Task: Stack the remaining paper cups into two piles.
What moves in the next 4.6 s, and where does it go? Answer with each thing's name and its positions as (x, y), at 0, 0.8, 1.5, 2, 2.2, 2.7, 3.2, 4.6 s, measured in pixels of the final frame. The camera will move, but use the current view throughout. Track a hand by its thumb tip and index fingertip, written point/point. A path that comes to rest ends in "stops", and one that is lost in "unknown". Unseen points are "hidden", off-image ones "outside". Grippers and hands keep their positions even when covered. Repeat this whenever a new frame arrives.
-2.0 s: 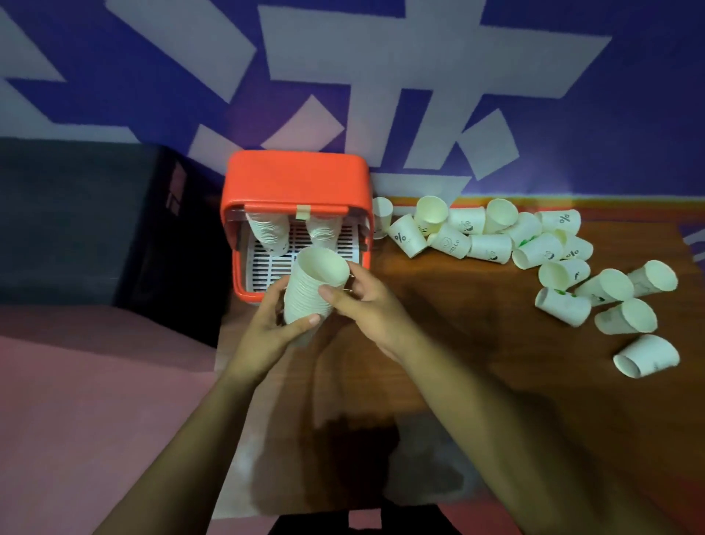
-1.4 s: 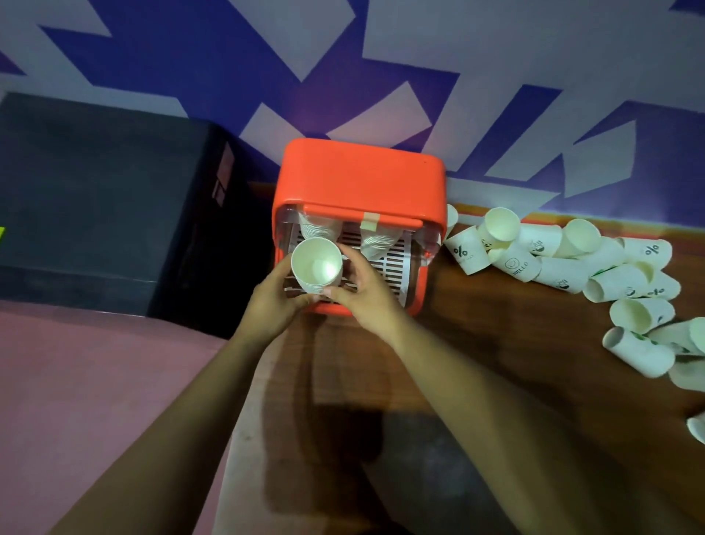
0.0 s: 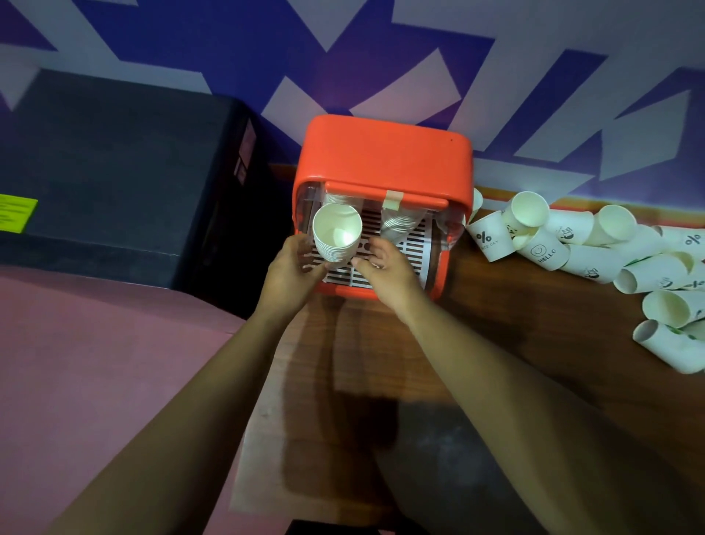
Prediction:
white paper cup with percent logo: (491, 236) (497, 233) (475, 261) (471, 300) (478, 310) (501, 313) (564, 345) (621, 392)
white paper cup with panda print: (525, 214) (525, 214) (542, 213) (605, 294) (625, 311) (627, 315) hidden hidden
left hand: (329, 266)/(311, 241) (540, 253)/(515, 226) (490, 265)/(499, 232) (504, 270)/(480, 296) (503, 297)/(512, 300) (548, 309)/(538, 309) (638, 377)/(608, 361) outside/(693, 407)
right hand: (351, 259)/(368, 237) (584, 249)/(588, 230) (553, 227)/(549, 222) (606, 314)/(612, 319) (627, 332)/(628, 337) (623, 332)/(628, 317) outside/(696, 373) outside

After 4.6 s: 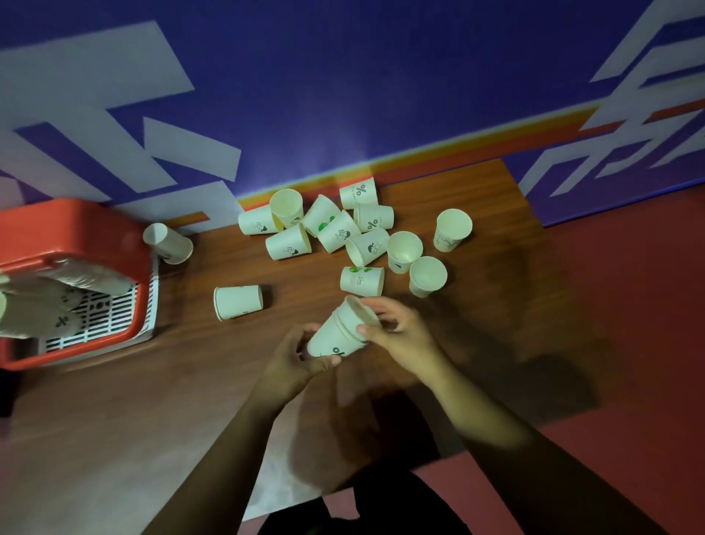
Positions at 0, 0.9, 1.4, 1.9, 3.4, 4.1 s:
white paper cup with percent logo: (333, 339) (321, 338) (313, 336) (202, 360) (98, 336) (93, 343)
white paper cup: (426, 277) (416, 270) (332, 316) hidden hidden hidden
white paper cup with hello print: (238, 301) (238, 301) (238, 301) (221, 308) hidden hidden
white paper cup with black print: (169, 243) (169, 243) (169, 243) (169, 243) (169, 243) (172, 262)
left hand: (339, 361)/(325, 334) (325, 348)/(310, 336) (315, 362)/(304, 338) (201, 373)/(197, 361) (88, 350)/(99, 337) (86, 357)/(95, 346)
right hand: (357, 328)/(359, 303) (420, 280)/(424, 276) (331, 328)/(338, 293) (244, 312)/(253, 290) (126, 265)/(147, 253) (153, 257)/(172, 240)

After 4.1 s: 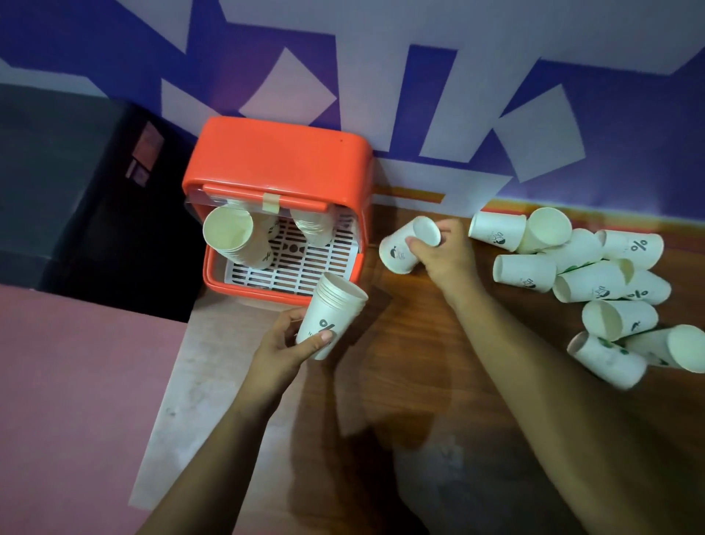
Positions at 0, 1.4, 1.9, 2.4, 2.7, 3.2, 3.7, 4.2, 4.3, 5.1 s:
white paper cup with percent logo: (329, 315) (507, 422) (553, 459) (512, 423) (522, 425) (547, 425) (590, 442) (613, 421) (614, 420) (660, 451)
white paper cup with black print: (408, 245) (584, 437) (587, 447) hidden hidden hidden hidden hidden hidden hidden
white paper cup with green print: (607, 360) (607, 360) (607, 360) (603, 358) (593, 376) (591, 396) (655, 432) hidden hidden hidden
white paper cup with panda print: (669, 347) (669, 347) (669, 347) (669, 347) (669, 347) (669, 347) (669, 347) (669, 347) (670, 344) outside
left hand: (330, 335)/(320, 313) (515, 452)/(492, 405) (552, 490)/(531, 432) (520, 451)/(486, 404) (533, 453)/(492, 407) (562, 454)/(519, 413) (602, 472)/(562, 420) (615, 446)/(585, 406) (619, 445)/(583, 404) (662, 470)/(636, 434)
right hand: (407, 238)/(430, 225) (598, 429)/(588, 408) (602, 384)/(577, 390) (604, 388)/(634, 358) (600, 402)/(628, 370) (603, 422)/(627, 391) (693, 462)/(657, 394) (704, 392)/(694, 366) (704, 379)/outside outside

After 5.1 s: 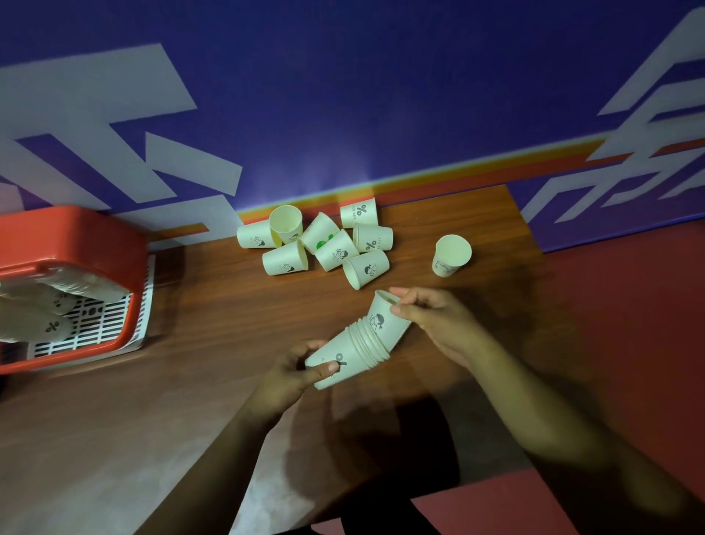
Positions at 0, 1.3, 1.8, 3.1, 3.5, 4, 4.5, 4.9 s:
white paper cup with percent logo: (346, 354) (346, 328) (326, 311) (276, 319) (265, 306) (236, 317) (241, 317) (282, 317)
white paper cup: (451, 255) (432, 261) (345, 286) hidden hidden hidden hidden hidden
white paper cup with panda print: (366, 268) (366, 268) (366, 268) (315, 273) (281, 277) hidden hidden hidden
white paper cup with panda print: (336, 250) (336, 250) (336, 250) (336, 250) (336, 250) (334, 252) (326, 266) (320, 288)
left hand: (338, 367)/(336, 349) (348, 346)/(337, 327) (322, 345)/(312, 312) (275, 345)/(265, 321) (264, 334)/(253, 310) (236, 339)/(224, 319) (239, 337)/(230, 319) (275, 344)/(270, 316)
right hand: (388, 311)/(393, 313) (437, 269)/(439, 267) (349, 301)/(354, 299) (310, 264)/(318, 251) (269, 285)/(272, 268) (335, 243)/(356, 234) (329, 263)/(332, 262) (321, 277)/(320, 275)

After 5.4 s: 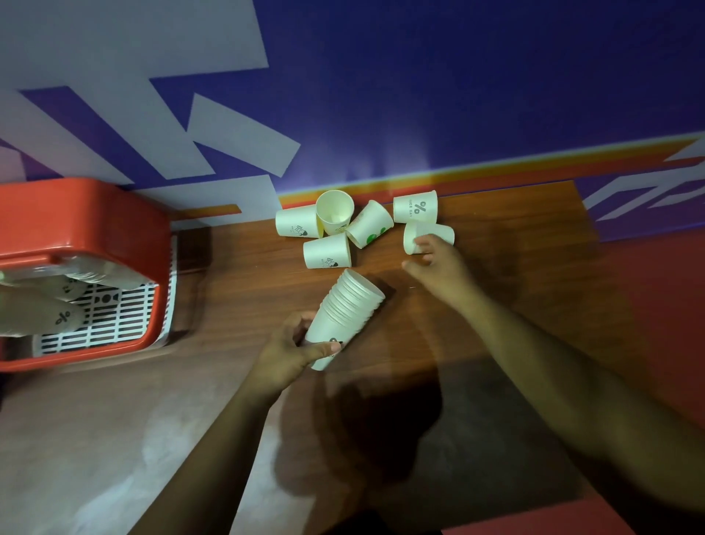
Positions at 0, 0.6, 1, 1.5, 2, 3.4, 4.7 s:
white paper cup with percent logo: (343, 318) (320, 317) (329, 314) (352, 310) (354, 287) (306, 313) (245, 324)
white paper cup with percent logo: (428, 236) (420, 273) (434, 289) (404, 260) hidden hidden hidden
white paper cup with panda print: (327, 252) (327, 252) (327, 252) (327, 252) (327, 252) (327, 252) (261, 297)
left hand: (338, 348)/(326, 319) (319, 340)/(306, 319) (329, 336)/(316, 316) (349, 341)/(338, 312) (352, 317)/(338, 289) (296, 347)/(286, 318) (231, 369)/(222, 329)
right hand: (403, 262)/(412, 239) (414, 279)/(408, 236) (445, 307)/(417, 267) (403, 253)/(409, 240) (388, 235)/(385, 236) (322, 259)/(331, 261) (240, 303)/(259, 272)

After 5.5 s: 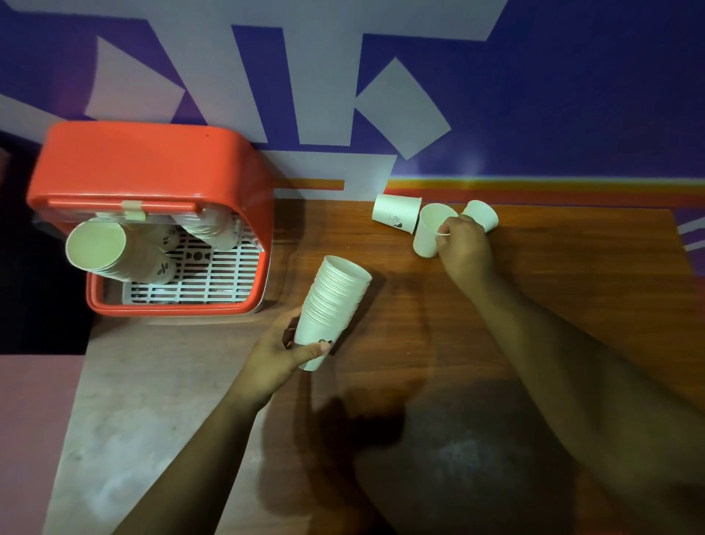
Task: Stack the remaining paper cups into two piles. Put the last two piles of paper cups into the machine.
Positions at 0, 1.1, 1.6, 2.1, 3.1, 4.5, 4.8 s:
white paper cup with percent logo: (329, 311) (397, 321) (426, 333) (420, 341) (420, 341) (398, 344) (284, 297)
white paper cup: (433, 229) (421, 302) hidden hidden hidden hidden hidden
white paper cup with panda print: (397, 213) (397, 213) (397, 213) (397, 213) (392, 243) (245, 344) (153, 330)
white paper cup with green print: (479, 216) (479, 216) (479, 216) (511, 281) (488, 256) hidden hidden
left hand: (330, 345)/(315, 305) (383, 368)/(376, 321) (368, 350)/(382, 325) (389, 251)/(385, 227) (411, 257)/(397, 216) (248, 369)/(245, 318) (143, 358)/(144, 302)
right hand: (447, 236)/(445, 231) (418, 321)/(420, 307) (432, 357)/(442, 302) (510, 296)/(527, 281) (532, 252)/(525, 254) (371, 362)/(410, 328) (248, 327)/(301, 279)

